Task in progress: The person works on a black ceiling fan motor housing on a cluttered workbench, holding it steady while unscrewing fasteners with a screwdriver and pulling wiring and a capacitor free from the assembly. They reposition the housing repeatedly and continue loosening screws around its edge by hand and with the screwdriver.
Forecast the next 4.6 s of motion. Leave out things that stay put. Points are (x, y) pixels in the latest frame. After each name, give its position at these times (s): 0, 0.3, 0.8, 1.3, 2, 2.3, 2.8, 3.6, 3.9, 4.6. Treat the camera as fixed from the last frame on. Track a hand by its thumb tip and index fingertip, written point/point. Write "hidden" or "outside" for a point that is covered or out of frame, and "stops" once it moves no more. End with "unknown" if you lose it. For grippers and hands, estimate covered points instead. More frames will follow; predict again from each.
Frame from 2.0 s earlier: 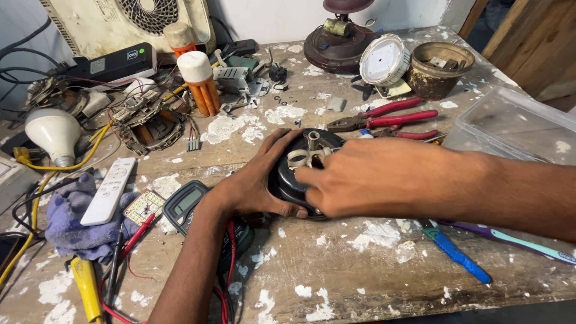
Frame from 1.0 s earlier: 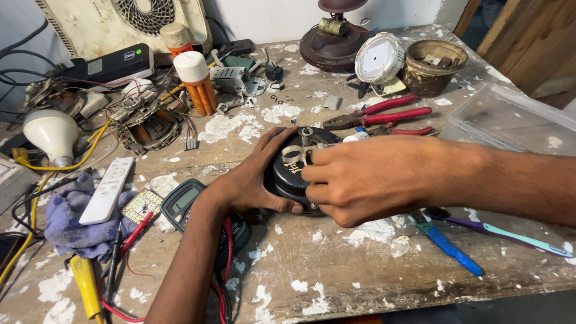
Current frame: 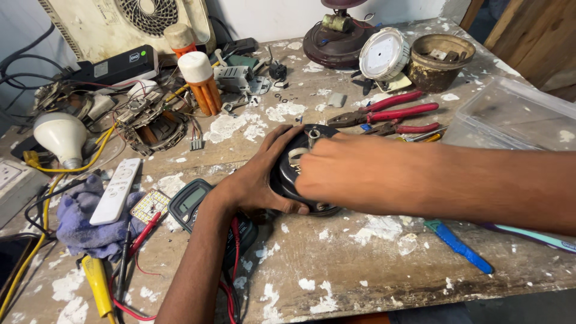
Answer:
right hand: (334, 194)/(325, 188) (342, 184)/(345, 179) (347, 200)/(355, 189) (346, 199)/(350, 188) (330, 201)/(334, 194) (335, 199)/(336, 185) (344, 200)/(350, 179) (333, 200)/(327, 187) (331, 203)/(330, 186) (327, 201)/(328, 176)

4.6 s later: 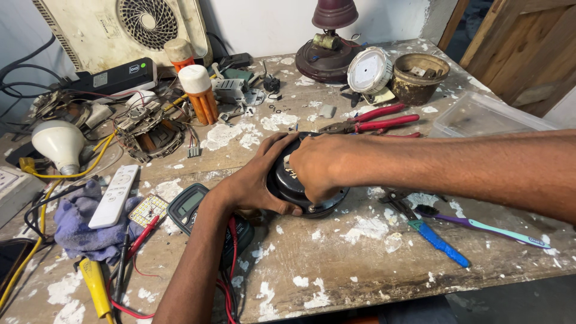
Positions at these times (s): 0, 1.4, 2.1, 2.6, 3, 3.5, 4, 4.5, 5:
black ceiling fan motor with attached capacitor: (297, 178) (299, 175) (305, 174) (311, 172) (308, 173) (315, 171) stops
small yellow-handled screwdriver: hidden hidden (347, 183) (401, 156) (387, 176) (382, 144) (371, 151) (362, 154) (372, 157)
left hand: (294, 218)/(297, 134) (293, 220)/(294, 135) (291, 216)/(288, 136) (298, 214)/(289, 131) (285, 208)/(260, 127) (319, 214)/(271, 156) (285, 200)/(280, 134) (268, 179)/(274, 158) (285, 164)/(272, 142)
right hand: (319, 200)/(320, 178) (331, 200)/(340, 194) (339, 165)/(375, 172) (389, 173)/(377, 132) (380, 195)/(364, 166) (365, 154)/(356, 146) (356, 159)/(377, 173) (349, 175)/(351, 161) (357, 176)/(365, 153)

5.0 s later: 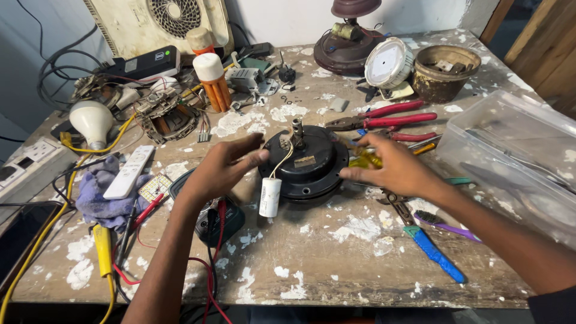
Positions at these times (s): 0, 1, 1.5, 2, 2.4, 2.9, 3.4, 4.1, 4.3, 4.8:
small yellow-handled screwdriver: (367, 157) (419, 148) (439, 186) (436, 185) (434, 184) (433, 163) (361, 169) (312, 181) (309, 185) (312, 188)
left hand: (268, 157)/(262, 134) (398, 192)/(394, 183) (398, 192)/(398, 183) (402, 193)/(398, 184) (401, 192)/(394, 186) (404, 188)/(396, 182) (296, 170)/(258, 104) (297, 186)/(276, 131) (296, 191)/(275, 135) (298, 193)/(277, 136)
right hand: (347, 176)/(363, 153) (425, 167)/(428, 166) (447, 200)/(457, 181) (453, 203)/(464, 182) (449, 203)/(455, 185) (436, 181)/(433, 163) (362, 185)/(352, 166) (320, 191)/(308, 176) (320, 194)/(305, 177) (319, 199)/(304, 182)

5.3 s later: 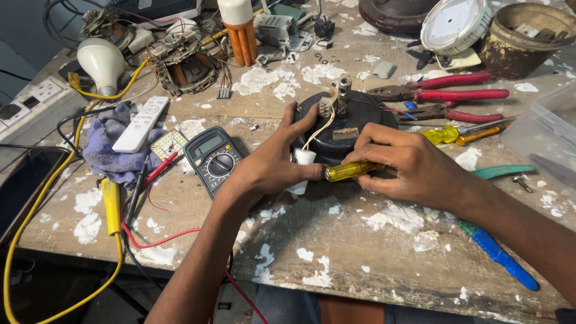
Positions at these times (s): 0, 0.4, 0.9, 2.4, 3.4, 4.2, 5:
black ceiling fan motor with attached capacitor: (344, 133) (341, 128) (338, 127) (335, 121) (337, 132) (336, 132) (323, 131)
small yellow-handled screwdriver: (354, 169) (350, 168) (345, 168) (360, 170) (383, 128) (373, 129) (335, 148)
right hand: (360, 182)/(347, 162) (358, 182)/(349, 159) (351, 181)/(346, 161) (360, 184)/(348, 164) (372, 144)/(374, 121) (363, 148)/(366, 114) (324, 170)/(344, 130)

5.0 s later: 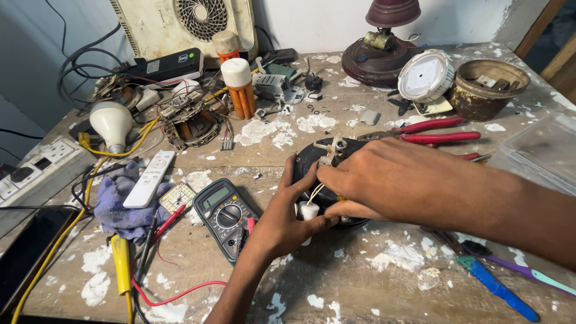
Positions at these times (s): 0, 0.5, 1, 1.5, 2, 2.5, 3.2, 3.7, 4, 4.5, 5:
black ceiling fan motor with attached capacitor: (326, 180) (331, 182) (335, 183) stops
small yellow-handled screwdriver: (341, 199) (352, 192) (356, 188) (355, 201) (353, 204) (352, 207) (353, 198) (360, 194) (354, 210) (362, 196) (359, 204)
right hand: (333, 221)/(347, 182) (346, 213)/(350, 184) (347, 206)/(342, 157) (347, 194)/(368, 165) (347, 222)/(353, 189) (367, 216)/(357, 184) (352, 210)/(365, 173) (352, 215)/(349, 170) (363, 208)/(371, 181) (354, 222)/(345, 169) (362, 224)/(341, 170)

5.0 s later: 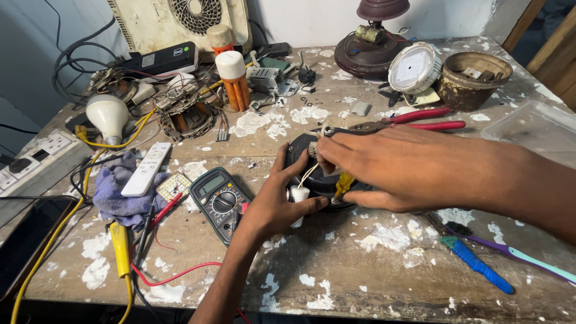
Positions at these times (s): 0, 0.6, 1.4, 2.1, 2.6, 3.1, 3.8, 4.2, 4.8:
right hand: (347, 201)/(328, 152) (338, 198)/(337, 167) (349, 198)/(348, 167) (337, 200)/(340, 160) (344, 200)/(336, 160) (337, 198)/(334, 164) (336, 182)/(355, 156) (326, 187)/(332, 148) (331, 200)/(324, 155)

